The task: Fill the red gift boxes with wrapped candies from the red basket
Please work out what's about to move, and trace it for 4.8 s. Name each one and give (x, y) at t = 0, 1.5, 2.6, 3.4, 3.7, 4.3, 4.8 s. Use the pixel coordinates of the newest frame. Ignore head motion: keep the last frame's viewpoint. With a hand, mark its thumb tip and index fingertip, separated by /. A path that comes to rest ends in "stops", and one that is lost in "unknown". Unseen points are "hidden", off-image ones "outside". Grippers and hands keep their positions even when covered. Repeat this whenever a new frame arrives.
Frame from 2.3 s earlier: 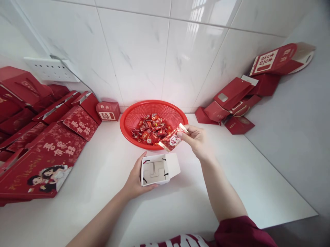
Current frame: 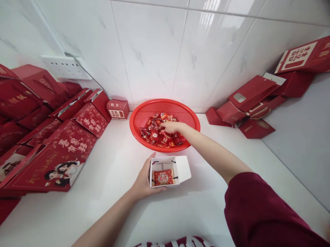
large red snack packet with cream edges: (163, 178) (165, 179) (169, 182) (169, 179) (169, 179) (168, 180) (167, 181)
left hand: (165, 189)/(155, 153) (167, 188)/(156, 154) (154, 134)/(152, 136) (161, 140)/(161, 132) (165, 137)/(165, 131) (164, 141)/(170, 138) (179, 144)/(180, 142)
right hand: (163, 131)/(160, 130) (180, 167)/(174, 153) (175, 193)/(179, 155) stops

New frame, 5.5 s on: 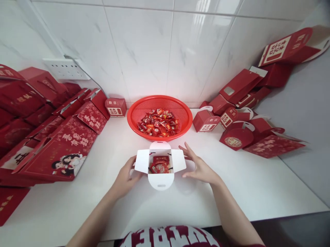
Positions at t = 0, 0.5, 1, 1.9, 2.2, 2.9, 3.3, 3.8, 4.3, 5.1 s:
red gift box with gold emblem and dark cord: (160, 165) (159, 166) (156, 170) (113, 121) (112, 117) stops
red gift box with double-happiness panel: (206, 121) (206, 121) (206, 121) (206, 121) (206, 121) (206, 121) (206, 119) (194, 170) (168, 195) (163, 175)
left hand: (142, 170)/(143, 155) (149, 175)/(155, 162) (145, 168)/(144, 155) (118, 118)/(116, 112) (117, 115)/(114, 109) (117, 111)/(114, 106) (129, 108)/(128, 98) (143, 148)/(151, 141) (161, 180)/(161, 176) (153, 168)/(155, 168)
right hand: (182, 179)/(185, 143) (167, 191)/(167, 157) (163, 181)/(164, 159) (168, 174)/(164, 162) (168, 173)/(163, 162) (174, 167)/(169, 159) (214, 119)/(212, 110) (197, 157)/(194, 159) (169, 178)/(165, 181) (161, 192)/(158, 179)

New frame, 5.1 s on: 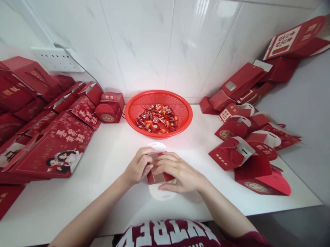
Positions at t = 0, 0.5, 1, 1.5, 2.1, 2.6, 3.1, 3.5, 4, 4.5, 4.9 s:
red gift box with double-happiness panel: (161, 172) (160, 166) (161, 164) (158, 167) (158, 160) (159, 164) (161, 163) (162, 165) (163, 164) stops
left hand: (152, 165)/(153, 166) (140, 165)/(151, 165) (145, 165)/(149, 165) (150, 175)/(150, 162) (157, 177)/(150, 160) (160, 180)/(157, 149) (160, 181)/(153, 144) (162, 181)/(155, 147) (163, 180)/(155, 145) (164, 177)/(153, 143) (160, 176)/(152, 143)
right hand: (159, 190)/(156, 177) (177, 157)/(169, 156) (176, 157)/(168, 159) (171, 170)/(171, 167) (166, 177)/(168, 171) (168, 174)/(170, 176) (166, 160)/(162, 145) (166, 153)/(162, 147) (166, 149)/(162, 149) (158, 148)/(157, 150) (160, 136)/(159, 138)

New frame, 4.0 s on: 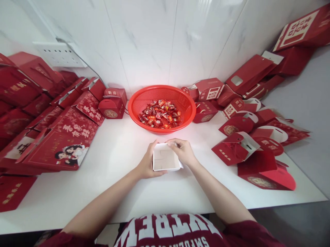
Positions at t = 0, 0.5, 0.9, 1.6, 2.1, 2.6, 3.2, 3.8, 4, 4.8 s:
red gift box with double-happiness panel: (166, 158) (167, 156) (165, 156) (160, 148) (159, 148) (160, 147) (160, 148) (156, 148) stops
small red candy with gold lettering: hidden hidden hidden hidden hidden (170, 121) (153, 149) (150, 149) stops
left hand: (166, 174)/(157, 140) (167, 171)/(156, 137) (163, 170)/(155, 137) (159, 162)/(151, 133) (159, 161)/(153, 134) (160, 159)/(154, 133) (159, 160)/(153, 133) (155, 162)/(149, 133) stops
right hand: (168, 144)/(165, 144) (161, 142)/(160, 144) (164, 130)/(162, 133) (160, 132)/(162, 130) (169, 122)/(162, 120) (170, 123)/(165, 118) (165, 121)/(159, 125) (148, 122)/(149, 120) (151, 120)/(152, 116) unknown

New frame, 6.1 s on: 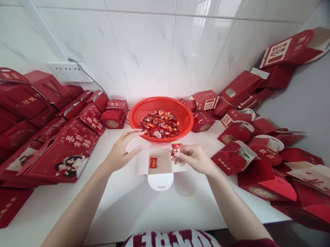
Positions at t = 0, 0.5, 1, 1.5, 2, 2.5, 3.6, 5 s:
red and white wrapped candy: (176, 150) (195, 146) (196, 146) (197, 145) (200, 145) (197, 147) (161, 160) hidden
dark red candy with white label: hidden hidden hidden (153, 112) (157, 116) (166, 167) (163, 169) hidden
left hand: (143, 146)/(145, 133) (156, 124)/(154, 118) (156, 117)/(154, 116) (154, 119)/(156, 114) (160, 118)/(159, 117) (154, 155)/(157, 145) (157, 185)/(154, 155) (153, 174)/(156, 159)
right hand: (175, 153)/(173, 155) (187, 145)/(185, 149) (188, 144)/(187, 150) (189, 143)/(188, 149) (191, 143)/(189, 148) (194, 141)/(188, 148) (168, 153)/(162, 153) (169, 165)/(173, 144)

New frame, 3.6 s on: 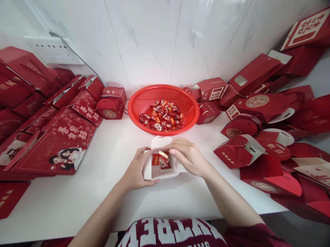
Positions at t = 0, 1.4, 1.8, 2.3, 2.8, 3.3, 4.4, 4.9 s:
red gift box with double-happiness panel: (162, 163) (165, 162) (164, 165) (153, 167) (122, 159) (103, 123) (99, 117) (102, 118)
left hand: (158, 179)/(155, 149) (154, 168)/(157, 153) (151, 167)/(152, 148) (162, 175)/(159, 152) (129, 164)/(128, 146) (112, 122)/(109, 113) (112, 117)/(106, 106) (123, 118)/(116, 101)
right hand: (172, 148)/(164, 148) (171, 159)/(176, 137) (169, 163)/(169, 149) (164, 169)/(156, 159) (172, 163)/(166, 155) (171, 162)/(165, 160) (219, 148)/(214, 142) unknown

